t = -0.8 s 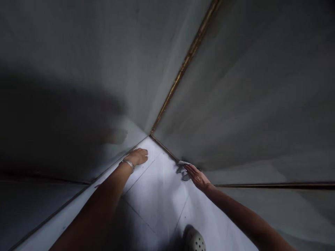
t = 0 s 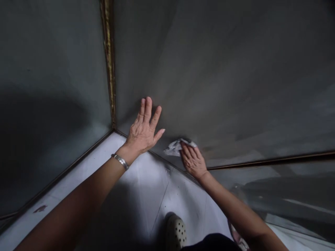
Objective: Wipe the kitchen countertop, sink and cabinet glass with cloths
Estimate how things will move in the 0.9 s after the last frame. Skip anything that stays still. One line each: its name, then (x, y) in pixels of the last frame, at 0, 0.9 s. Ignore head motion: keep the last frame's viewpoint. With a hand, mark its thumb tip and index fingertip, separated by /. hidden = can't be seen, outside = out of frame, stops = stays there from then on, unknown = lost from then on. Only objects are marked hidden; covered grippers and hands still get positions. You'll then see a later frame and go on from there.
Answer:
grey and white cloth: (178, 147) (193, 165)
right hand: (183, 158)/(176, 149) (198, 171)/(191, 164)

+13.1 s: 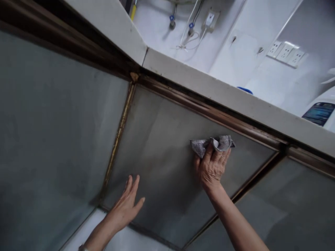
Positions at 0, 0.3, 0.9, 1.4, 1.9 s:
grey and white cloth: (212, 145) (191, 124) (138, 107) (109, 166) (136, 125)
left hand: (141, 196)/(136, 177) (139, 194)/(134, 177) (114, 191)/(115, 179) (101, 193)/(105, 183) (107, 192)/(112, 182)
right hand: (197, 154)/(209, 140) (180, 138)/(189, 122) (138, 126)/(139, 108) (123, 179)/(117, 168) (148, 137)/(138, 125)

